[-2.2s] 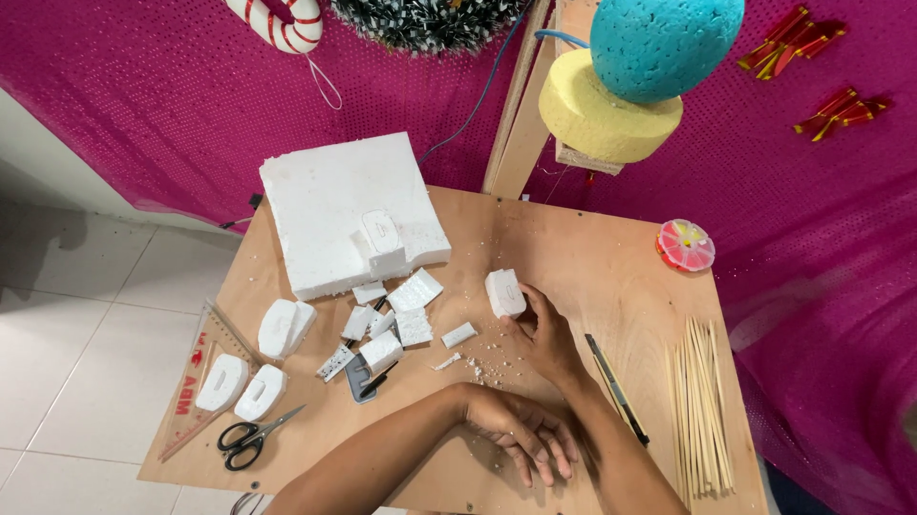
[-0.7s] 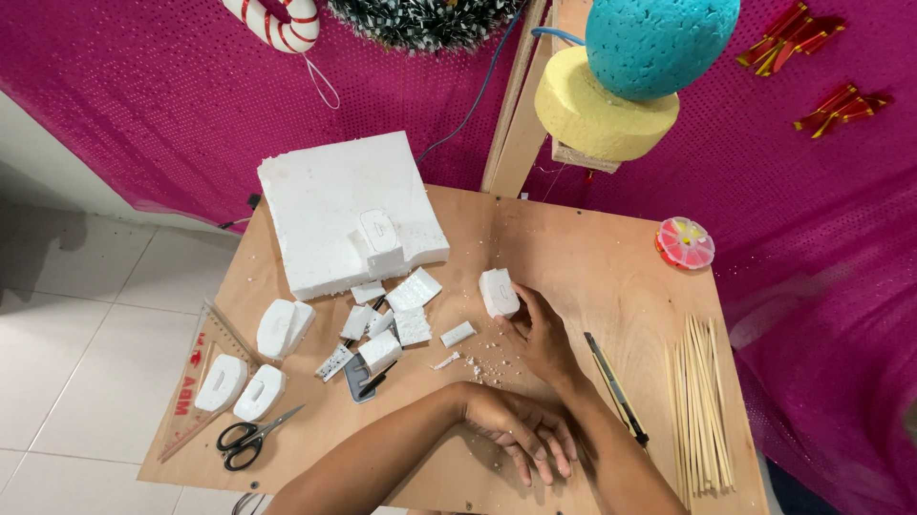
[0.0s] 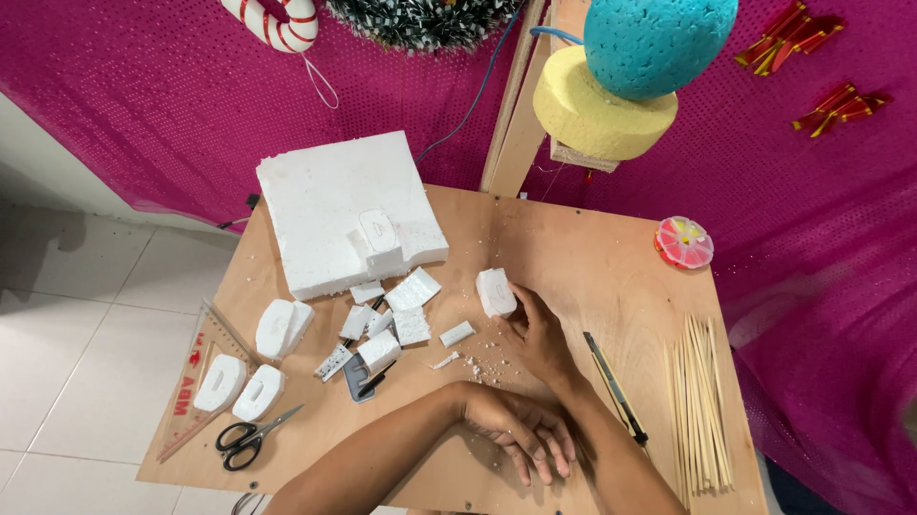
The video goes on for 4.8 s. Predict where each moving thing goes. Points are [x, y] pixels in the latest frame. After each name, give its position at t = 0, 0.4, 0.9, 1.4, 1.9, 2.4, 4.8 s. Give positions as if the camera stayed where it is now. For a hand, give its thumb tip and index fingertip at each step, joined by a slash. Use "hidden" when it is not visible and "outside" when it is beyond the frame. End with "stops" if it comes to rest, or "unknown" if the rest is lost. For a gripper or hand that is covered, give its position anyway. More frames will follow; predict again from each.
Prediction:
rounded white foam block: [496, 292] [494, 292] [489, 293] [496, 328] [529, 320] [523, 317] [514, 263]
flat white foam offcut: hidden hidden hidden hidden [495, 317] [417, 373] [399, 378]
left hand: [540, 458]/[569, 460] [541, 458]/[568, 460] [539, 458]/[569, 460] [488, 434]/[529, 430] [502, 349]/[498, 308] [427, 372]/[443, 322] unknown
right hand: [497, 321]/[510, 286] [496, 320]/[509, 285] [493, 321]/[504, 285] [496, 347]/[498, 315] [544, 337]/[530, 306] [551, 326]/[530, 288] [513, 286]/[523, 250]

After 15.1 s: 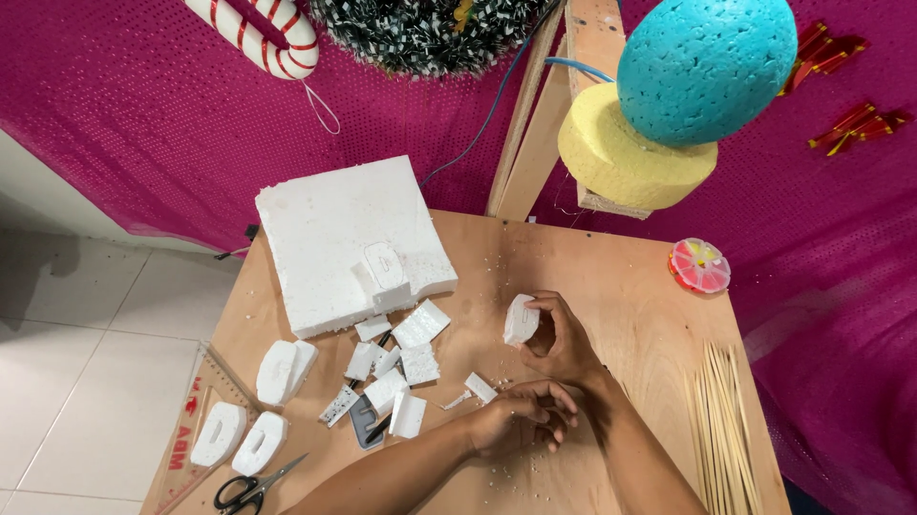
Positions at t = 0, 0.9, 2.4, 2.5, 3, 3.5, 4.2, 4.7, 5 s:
rounded white foam block: [520, 319] [519, 322] [516, 331] [515, 337] [504, 346] [514, 355] [509, 355] [521, 360] [518, 364]
thin white foam slice: hidden hidden hidden hidden hidden hidden [479, 354] [431, 354] hidden
left hand: [544, 421]/[570, 412] [544, 420]/[570, 411] [545, 425]/[569, 418] [545, 433]/[566, 429] [554, 451]/[560, 459] [491, 371]/[487, 309] [478, 364]/[481, 334] [418, 366]/[445, 333] [432, 343]/[454, 330]
right hand: [520, 347]/[529, 306] [518, 350]/[529, 308] [517, 361]/[526, 319] [515, 367]/[524, 325] [511, 375]/[510, 334] [514, 381]/[525, 340] [509, 381]/[518, 343] [523, 390]/[529, 336] [519, 397]/[524, 339]

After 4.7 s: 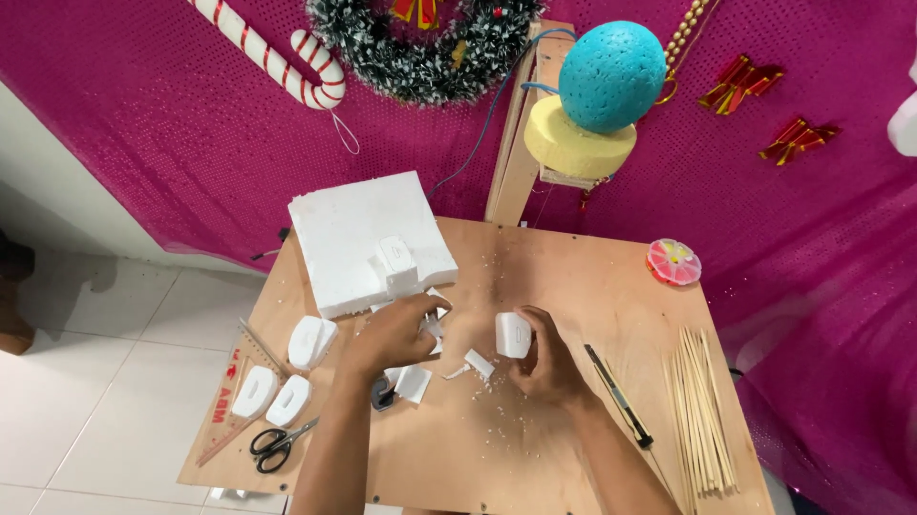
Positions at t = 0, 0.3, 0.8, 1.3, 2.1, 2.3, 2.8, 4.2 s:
rounded white foam block: [513, 335] [511, 340] [531, 322] [533, 319] [533, 328] [533, 326] [522, 327] [501, 320]
left hand: [423, 333]/[446, 308] [436, 319]/[454, 307] [436, 301]/[425, 314] [433, 290]/[424, 297] [485, 337]/[490, 327] [475, 335]/[480, 326] [486, 344]/[488, 315] [513, 340]/[485, 303]
right hand: [516, 363]/[519, 312] [513, 370]/[516, 317] [524, 346]/[541, 304] [520, 340]/[547, 298] [513, 342]/[548, 316] [511, 341]/[547, 316] [521, 355]/[537, 326] [513, 342]/[517, 318]

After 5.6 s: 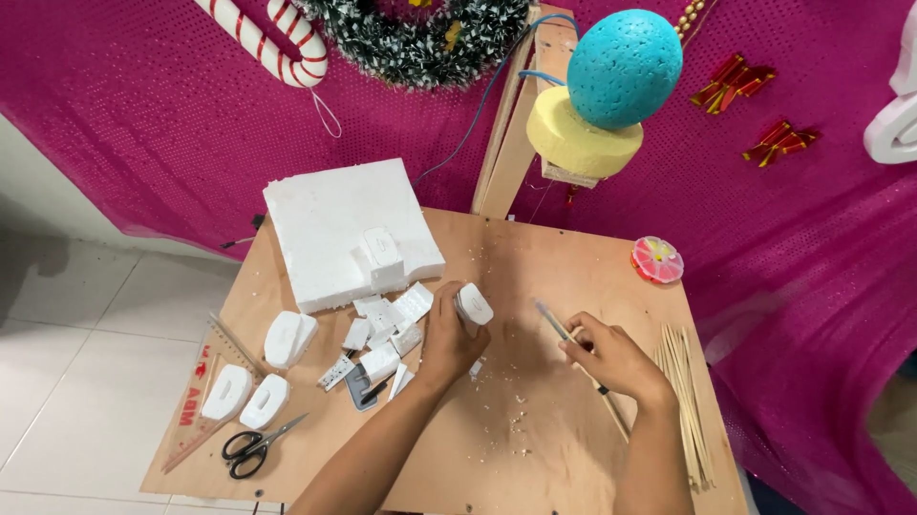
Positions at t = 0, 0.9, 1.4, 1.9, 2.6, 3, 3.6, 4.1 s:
black and yellow utility knife: [572, 345] [538, 329] [530, 321] stops
right hand: [569, 350]/[568, 339] [548, 335]/[550, 339] [536, 334]/[549, 335] [533, 332]/[547, 340] stops

